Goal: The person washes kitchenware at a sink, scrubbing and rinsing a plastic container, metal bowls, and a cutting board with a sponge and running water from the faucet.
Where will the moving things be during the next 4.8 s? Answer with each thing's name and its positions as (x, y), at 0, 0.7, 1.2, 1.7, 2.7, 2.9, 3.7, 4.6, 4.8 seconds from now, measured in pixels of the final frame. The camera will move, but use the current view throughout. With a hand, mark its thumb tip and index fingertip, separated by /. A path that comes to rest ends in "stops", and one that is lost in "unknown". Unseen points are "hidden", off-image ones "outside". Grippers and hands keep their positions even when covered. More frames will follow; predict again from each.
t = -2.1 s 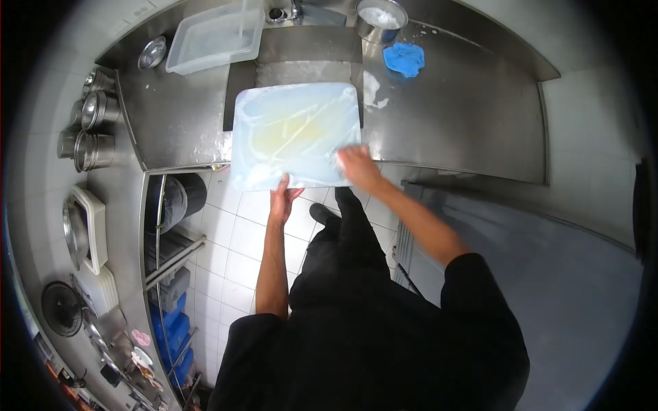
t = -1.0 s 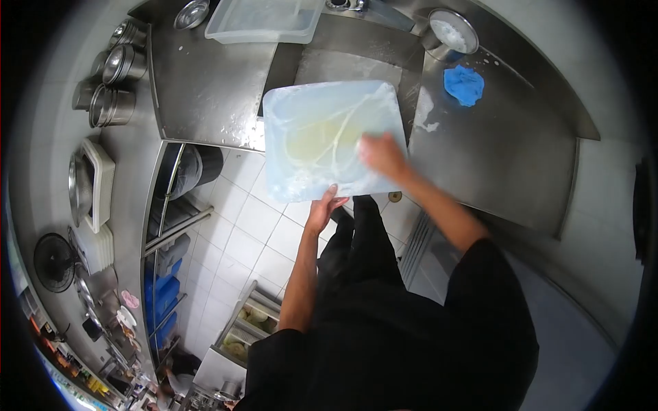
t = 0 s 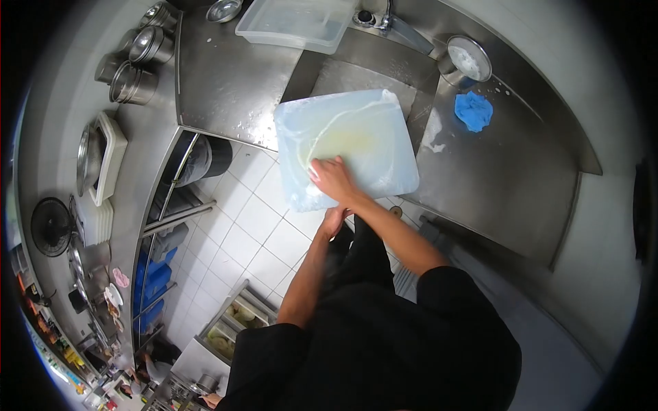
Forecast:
soapy white sponge: (315, 171) (322, 163) (304, 153) (305, 149) (318, 106) (300, 145) (362, 68) (302, 172) (361, 117)
left hand: (347, 198)/(353, 199) (286, 189)/(288, 186) (287, 183)/(292, 188) (286, 181)/(288, 184) (287, 178)/(290, 182) (287, 179)/(288, 181) stops
right hand: (315, 169)/(318, 163) (318, 165)/(323, 160) (304, 153)/(307, 152) (307, 146)/(311, 147) (316, 109)/(319, 111) (299, 143)/(299, 134) (359, 70)/(367, 66) (296, 170)/(297, 163) (354, 116)/(359, 116)

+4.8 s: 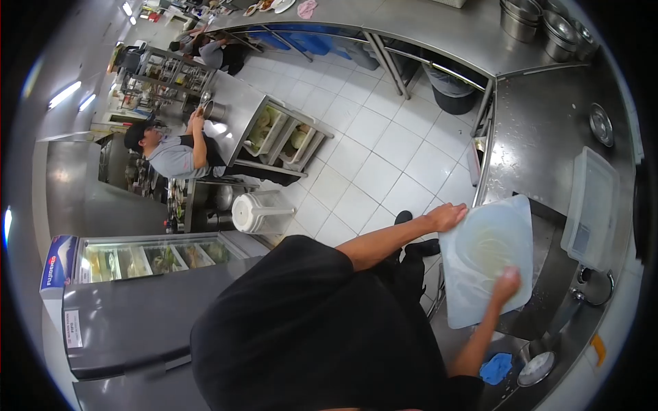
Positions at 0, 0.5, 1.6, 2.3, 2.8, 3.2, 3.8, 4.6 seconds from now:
soapy white sponge: (507, 273) (470, 266) (480, 244) (506, 296) (471, 237) (469, 351) (525, 367) (525, 290)
left hand: (465, 212)/(463, 211) (467, 209)/(463, 210) (465, 212)/(462, 212) (470, 214)/(469, 212) (467, 212)/(466, 211) (472, 214)/(466, 214) (478, 211)/(477, 207) (477, 213)/(478, 211)
right hand: (509, 268)/(508, 271) (477, 259)/(477, 266) (482, 242)/(483, 247) (505, 293)/(505, 293) (472, 236)/(475, 234) (479, 355)/(477, 355) (532, 366)/(529, 371) (525, 285)/(529, 289)

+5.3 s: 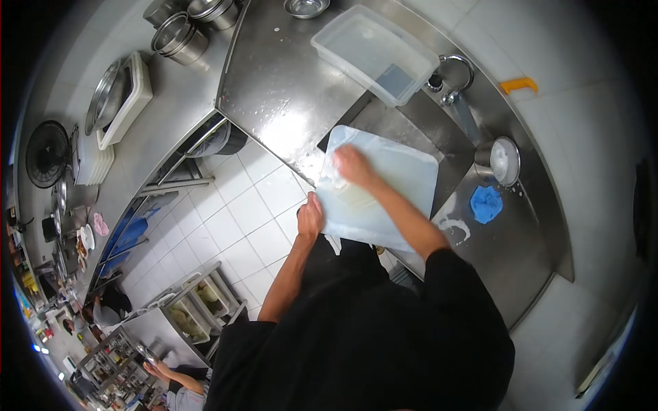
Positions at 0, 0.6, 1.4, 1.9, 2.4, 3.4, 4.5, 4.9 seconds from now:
white plastic cutting board: (377, 188) (376, 188) (378, 191) (378, 191) (378, 192) (380, 192) (378, 189) (432, 185)
soapy white sponge: (338, 160) (431, 156) (330, 194) (342, 185) (388, 221) (506, 167) (506, 167) hidden
chrome gooseneck faucet: (467, 67) (467, 67) (467, 67) (467, 67) (467, 67) (465, 69) (470, 95) (470, 95)
left hand: (316, 196)/(315, 197) (315, 194)/(315, 196) (317, 195)/(317, 198) (318, 196)/(317, 198) (318, 195)/(316, 194) (315, 195)/(317, 196) (318, 191)/(319, 193) (373, 168)/(367, 171)
right hand: (338, 158)/(339, 159) (418, 155)/(419, 155) (337, 194)/(338, 192) (345, 189)/(348, 185) (386, 221)/(388, 222) (476, 70)/(484, 62) (431, 159)/(427, 165) (492, 171)/(491, 175)

